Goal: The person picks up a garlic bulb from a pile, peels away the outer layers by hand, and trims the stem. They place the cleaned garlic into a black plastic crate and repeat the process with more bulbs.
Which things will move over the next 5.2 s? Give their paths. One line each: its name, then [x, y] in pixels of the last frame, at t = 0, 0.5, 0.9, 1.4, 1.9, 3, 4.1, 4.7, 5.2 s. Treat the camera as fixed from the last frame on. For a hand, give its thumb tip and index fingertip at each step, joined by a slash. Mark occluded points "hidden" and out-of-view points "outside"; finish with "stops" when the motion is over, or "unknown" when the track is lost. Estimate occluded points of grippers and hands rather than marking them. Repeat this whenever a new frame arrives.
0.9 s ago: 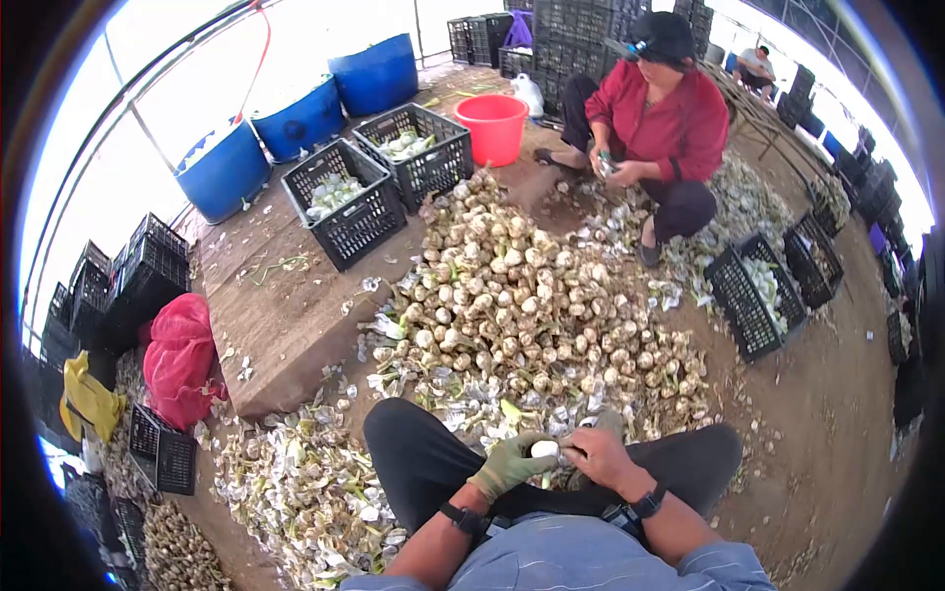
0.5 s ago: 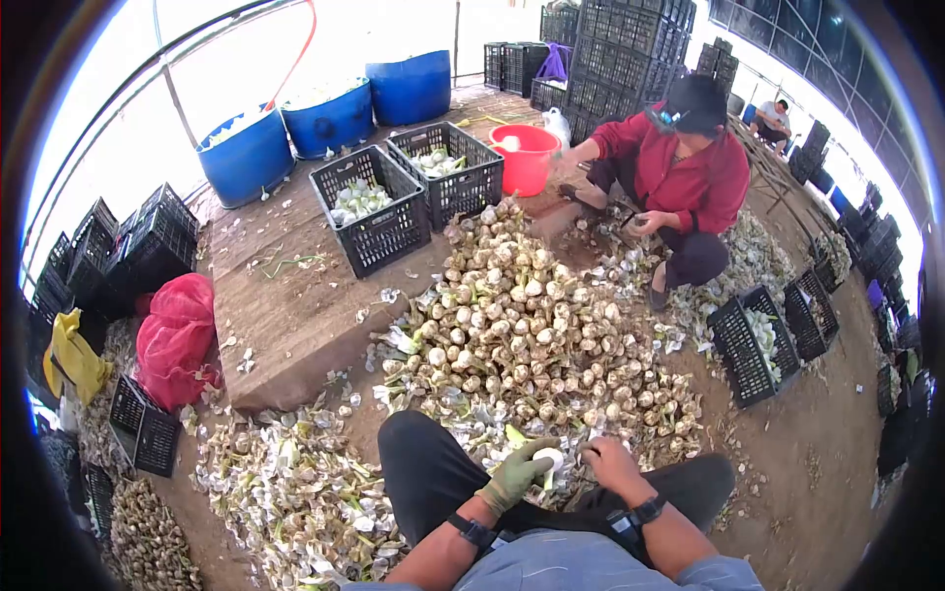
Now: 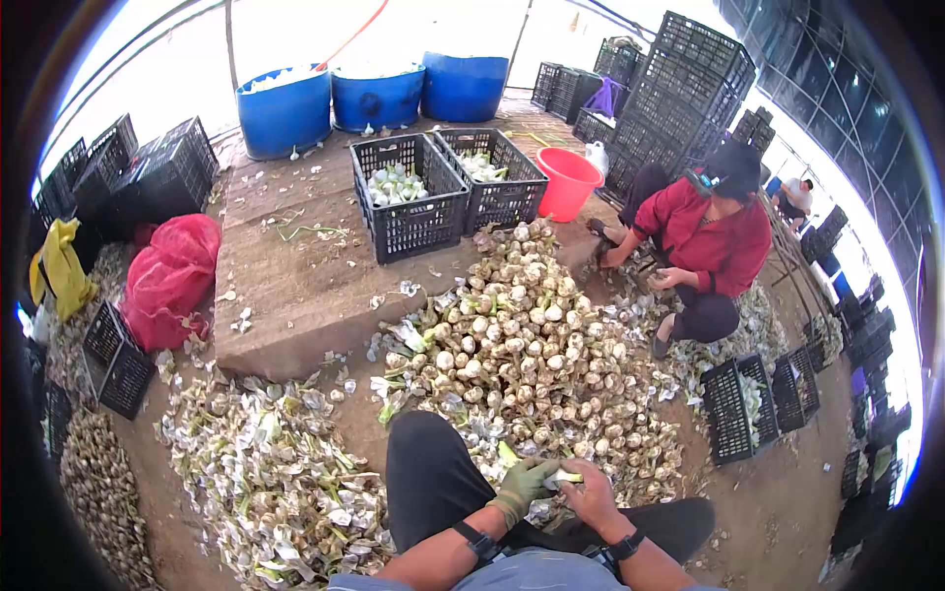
white garlic bulb with stem: [552, 479] [555, 462] [560, 458] [566, 459] [562, 455] hidden hidden hidden hidden
garlic bulb with stem: hidden hidden hidden hidden hidden hidden [580, 418] [582, 482] [571, 496]
left hand: [555, 462]/[557, 462] [540, 453]/[548, 457] [543, 455]/[551, 457] [563, 472]/[559, 442] [556, 461]/[555, 441] [515, 383]/[515, 383] [567, 429]/[560, 416] [596, 495]/[587, 464] [587, 511]/[589, 482]
right hand: [561, 484]/[566, 464] [563, 468]/[563, 452] [569, 460]/[572, 448] [585, 453]/[573, 451] [579, 451]/[574, 450] [553, 437]/[548, 444] [581, 425]/[584, 421] [594, 479]/[586, 468] [572, 488]/[566, 483]

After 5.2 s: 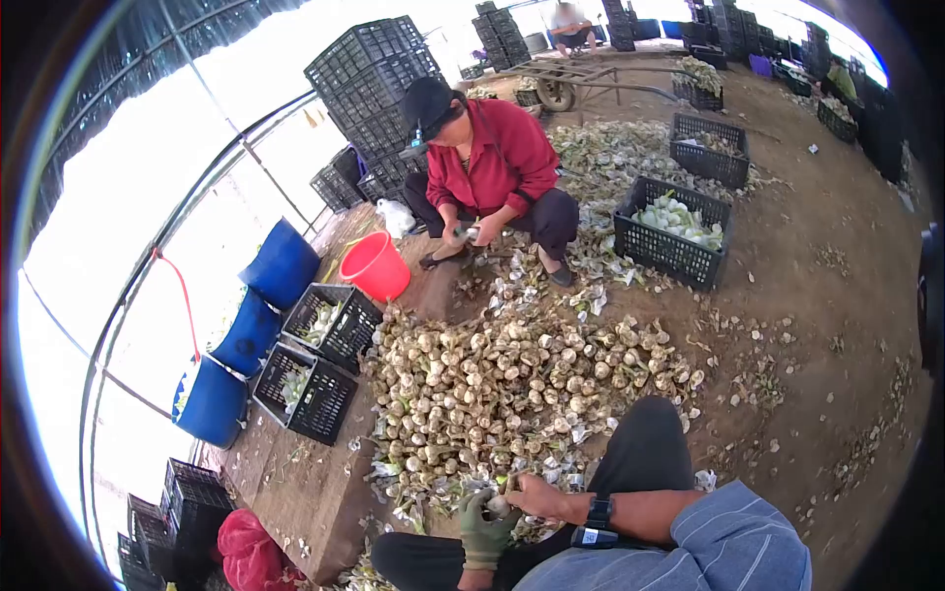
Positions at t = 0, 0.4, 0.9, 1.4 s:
left hand: [516, 509]/[487, 492] [493, 510]/[497, 493] [472, 513]/[491, 502] [486, 504]/[492, 495]

